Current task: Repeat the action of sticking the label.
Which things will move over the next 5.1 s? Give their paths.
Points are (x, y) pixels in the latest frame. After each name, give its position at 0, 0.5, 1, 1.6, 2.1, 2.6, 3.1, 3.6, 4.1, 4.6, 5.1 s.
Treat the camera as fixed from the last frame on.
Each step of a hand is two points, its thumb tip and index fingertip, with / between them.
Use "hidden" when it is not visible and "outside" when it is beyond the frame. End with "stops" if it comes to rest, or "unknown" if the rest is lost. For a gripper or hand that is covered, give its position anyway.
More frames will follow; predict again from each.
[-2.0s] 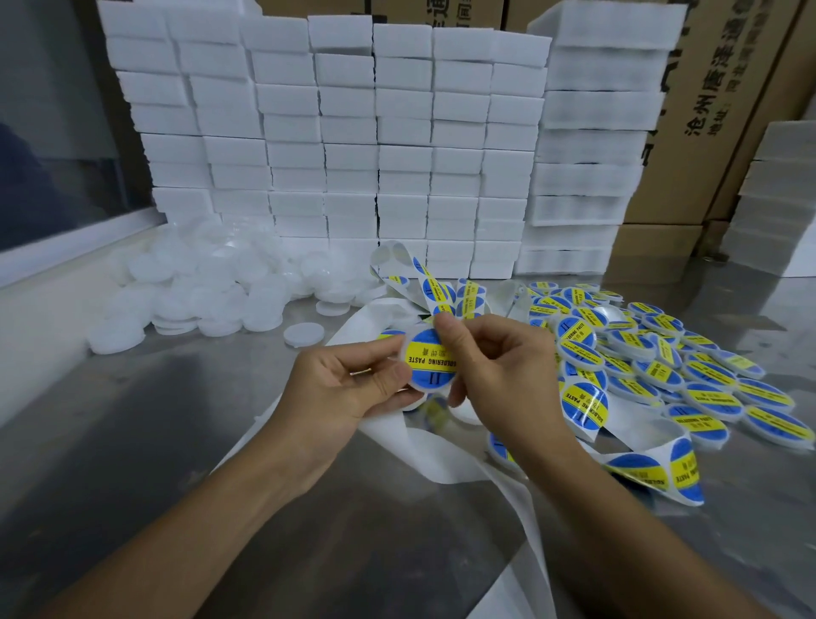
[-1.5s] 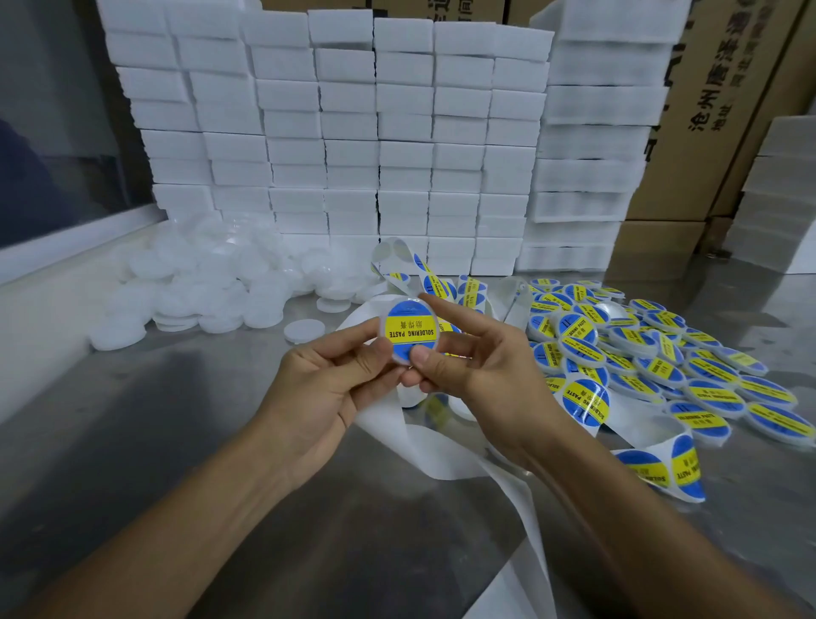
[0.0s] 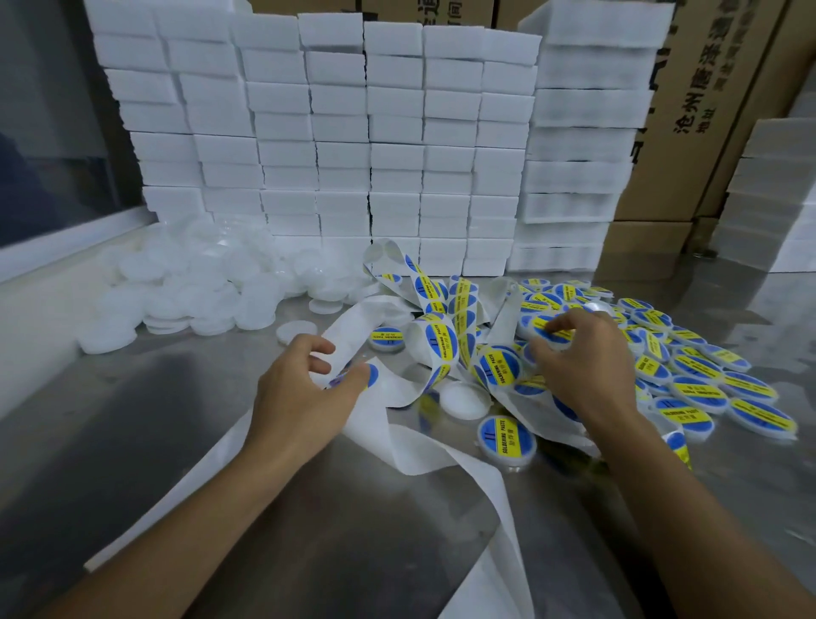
round white plastic lid: (296, 331) (296, 331) (296, 331) (296, 331) (296, 331) (302, 331) (292, 330) (389, 315) (403, 335) (389, 338) (397, 336)
round blue-yellow sticker: (358, 375) (375, 373) (383, 371) (391, 375) (424, 311) (441, 302) (431, 293) (428, 280) (417, 287) (451, 290) (400, 333)
long white sticker backing strip: (372, 415) (386, 411) (398, 389) (404, 397) (396, 399) (384, 419) stops
left hand: (368, 361)/(339, 350) (371, 385)/(360, 351) (368, 380)/(365, 352) (380, 364)/(375, 353) (350, 371)/(372, 365) (310, 328)/(307, 312) (310, 333)/(282, 321) (400, 342)/(369, 288) (379, 349)/(371, 323) (373, 358)/(363, 341) (378, 354)/(367, 341)
right hand: (531, 334)/(547, 327) (530, 341)/(548, 315) (404, 365)/(403, 336) (407, 357)/(404, 351) (445, 319)/(439, 305) (456, 310)/(466, 290) (450, 310)/(449, 302) (415, 328)/(441, 290) (407, 341)/(433, 297) (470, 300)/(470, 294) (424, 330)/(422, 327)

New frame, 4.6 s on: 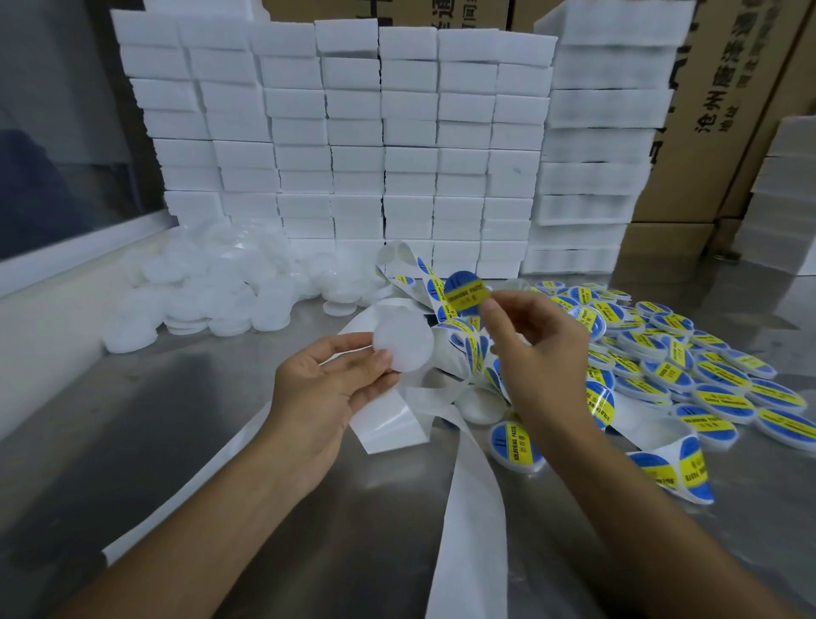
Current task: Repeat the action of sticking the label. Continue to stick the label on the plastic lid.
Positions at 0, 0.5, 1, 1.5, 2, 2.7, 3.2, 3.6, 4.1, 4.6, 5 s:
round white plastic lid: (403, 341) (411, 339) (411, 340) (416, 343) (419, 342) (436, 361) (406, 352) (418, 356) (487, 332) (587, 341) (591, 341)
round blue-yellow sticker: (465, 294) (413, 336) (411, 339) (419, 344) (419, 342) (436, 361) (407, 352) (418, 356) (487, 331) (587, 340) (591, 340)
long white sticker backing strip: (390, 422) (390, 422) (390, 422) (390, 422) (390, 422) (390, 422) (390, 422) (390, 422) (390, 422) (392, 431) (366, 443)
left hand: (387, 360)/(377, 344) (392, 357)/(381, 344) (395, 355)/(381, 341) (408, 362)/(391, 342) (405, 363)/(407, 322) (413, 376)/(419, 342) (381, 348)/(388, 330) (388, 354)/(397, 338) (389, 350)/(380, 344) (392, 403)/(386, 375) (378, 380)/(381, 359)
right hand: (485, 303)/(484, 297) (438, 333)/(436, 330) (433, 336)/(435, 332) (434, 336)/(436, 345) (422, 341)/(427, 317) (420, 341)/(456, 357) (406, 379)/(418, 330) (410, 357)/(425, 332) (462, 340)/(471, 321) (564, 337)/(576, 338) (429, 373)/(421, 357)

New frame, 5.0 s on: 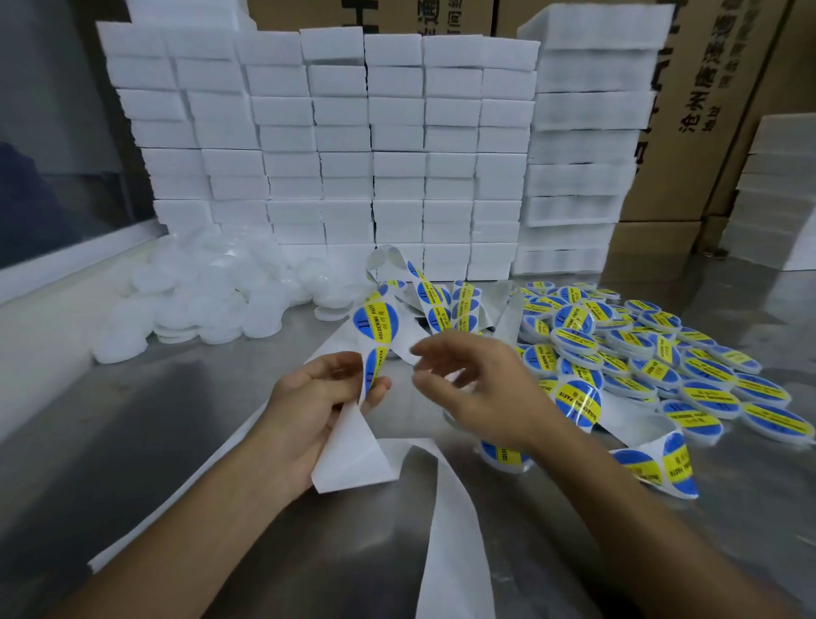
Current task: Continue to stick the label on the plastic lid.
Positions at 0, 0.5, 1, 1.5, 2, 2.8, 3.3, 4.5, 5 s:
round blue-yellow sticker: (372, 368) (403, 357) (402, 339) (394, 350) (432, 370) (395, 333) (390, 337) (441, 302) (443, 307)
long white sticker backing strip: (351, 447) (378, 421) (376, 423) (393, 429) (397, 387) (392, 484) stops
left hand: (367, 384)/(369, 363) (382, 349)/(403, 357) (386, 368)/(400, 362) (392, 373)/(392, 399) (385, 377)/(392, 395) (366, 347)/(374, 353) (375, 354)/(373, 350) (249, 313)/(193, 291) (273, 323)/(248, 321)
right hand: (416, 376)/(409, 360) (397, 364)/(404, 339) (403, 362)/(405, 358) (402, 368)/(415, 377) (444, 344)/(451, 349) (421, 359)/(419, 358) (406, 355)/(413, 332) (449, 325)/(454, 315) (452, 327)/(455, 318)

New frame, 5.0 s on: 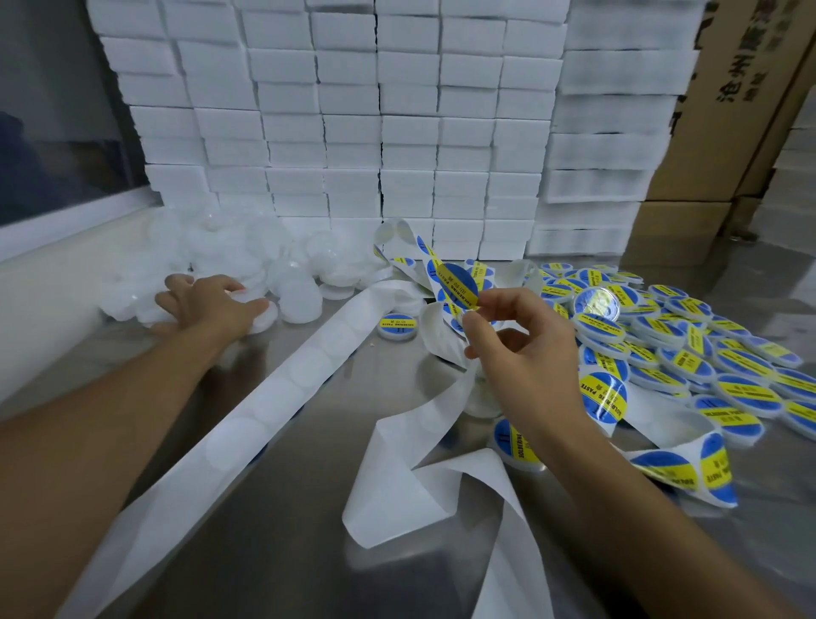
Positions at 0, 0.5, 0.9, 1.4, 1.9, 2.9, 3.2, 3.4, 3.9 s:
round white plastic lid: (251, 306) (313, 291) (421, 335) (423, 335) (416, 328) (428, 332) (425, 332) (425, 323) (441, 331)
round blue-yellow sticker: (458, 286) (452, 286) (461, 262) (454, 272) (420, 323) (431, 332) (427, 332) (425, 323) (441, 331)
left hand: (272, 300)/(246, 297) (308, 292)/(317, 289) (394, 348)/(418, 331) (402, 347)/(402, 338) (398, 342)/(400, 327) (410, 344)/(400, 325) (410, 348)/(398, 330) (410, 346)/(404, 333) (416, 343)/(445, 320)
right hand: (467, 309)/(472, 299) (460, 312)/(467, 297) (434, 319)/(465, 280) (445, 313)/(466, 290) (435, 320)/(439, 337) (427, 321)/(443, 347) (426, 318)/(449, 341) (423, 316)/(459, 288) (455, 309)/(435, 319)

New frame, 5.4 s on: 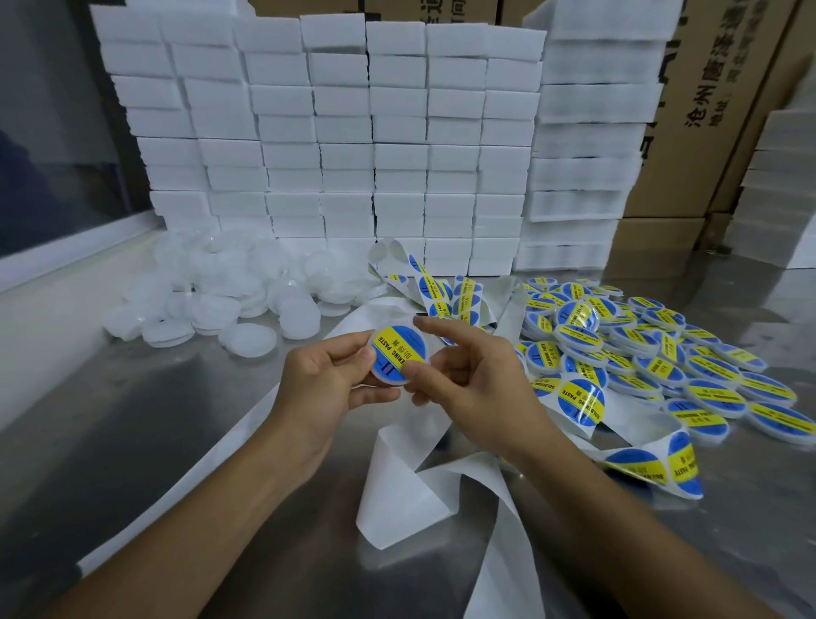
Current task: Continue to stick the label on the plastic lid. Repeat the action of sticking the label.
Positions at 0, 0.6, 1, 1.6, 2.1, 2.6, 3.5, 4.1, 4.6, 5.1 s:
round white plastic lid: (398, 354) (465, 324) (556, 351) (549, 349) stops
round blue-yellow sticker: (398, 354) (465, 323) (556, 349) (549, 348) stops
round white plastic lid: (249, 340) (249, 340) (249, 340) (249, 340) (249, 340) (249, 340) (261, 336) (268, 334) (399, 333) (431, 338)
round blue-yellow sticker: hidden hidden hidden (420, 399) (401, 341) (409, 351) (451, 306) (444, 308) (465, 294) (449, 292)
long white sticker backing strip: (400, 488) (400, 488) (411, 483) (389, 490) (383, 438) (393, 439) (376, 489) stops
left hand: (370, 348)/(389, 337) (428, 378)/(418, 363) (424, 429)/(430, 413) (427, 409)/(417, 432) (400, 366)/(413, 367) (410, 372)/(395, 400) (304, 328)/(289, 308) (283, 343)/(256, 319) (413, 358)/(401, 316) (389, 363)/(406, 361)
right hand: (407, 364)/(408, 326) (447, 338)/(463, 314) (553, 339)/(561, 336) (440, 345)/(429, 375) (408, 369)/(409, 360) (410, 364)/(413, 369) (471, 314)/(467, 309) (464, 318)/(466, 302) (458, 312)/(462, 310) (433, 332)/(463, 305)

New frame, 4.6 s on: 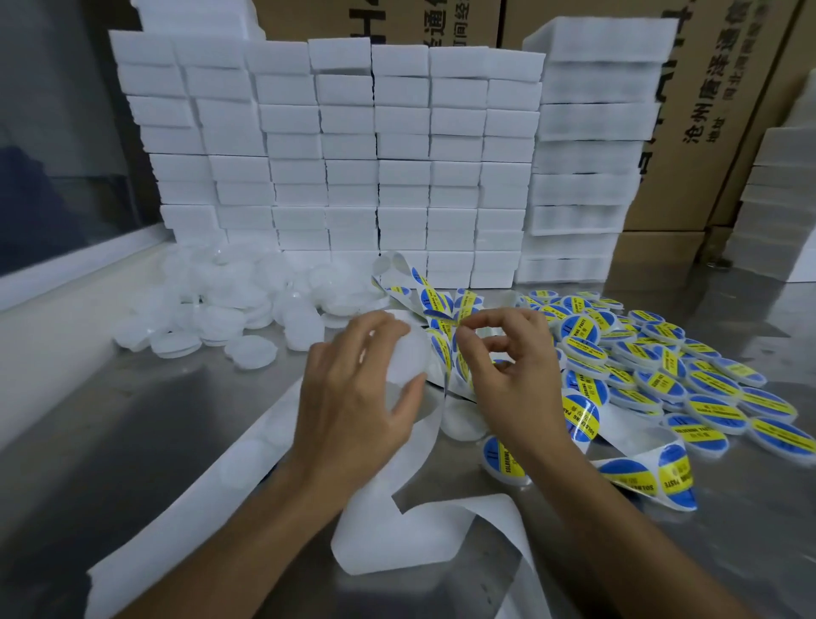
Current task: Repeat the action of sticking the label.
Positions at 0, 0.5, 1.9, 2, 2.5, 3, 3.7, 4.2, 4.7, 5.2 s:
round white plastic lid: (403, 350) (433, 354) (410, 362) (410, 362) (408, 363) (411, 356) (427, 367) (421, 378) (431, 379) (424, 378)
round blue-yellow sticker: (467, 310) (451, 308) (414, 358) (413, 359) (409, 362) (413, 356) (429, 367) (421, 378) (431, 379) (424, 378)
left hand: (415, 372)/(404, 331) (393, 377)/(409, 375) (392, 375)/(392, 366) (392, 376)/(392, 366) (394, 373)/(386, 365) (404, 380)/(394, 359) (403, 387)/(410, 351) (393, 378)/(412, 359) (399, 382)/(408, 356) (398, 376)/(405, 360)
right hand: (460, 327)/(463, 325) (435, 346)/(465, 321) (434, 352)/(432, 357) (433, 353)/(432, 358) (431, 357)/(430, 360) (432, 349)/(451, 321) (417, 352)/(446, 361) (434, 344)/(455, 375) (435, 345)/(446, 361) (438, 351)/(440, 354)

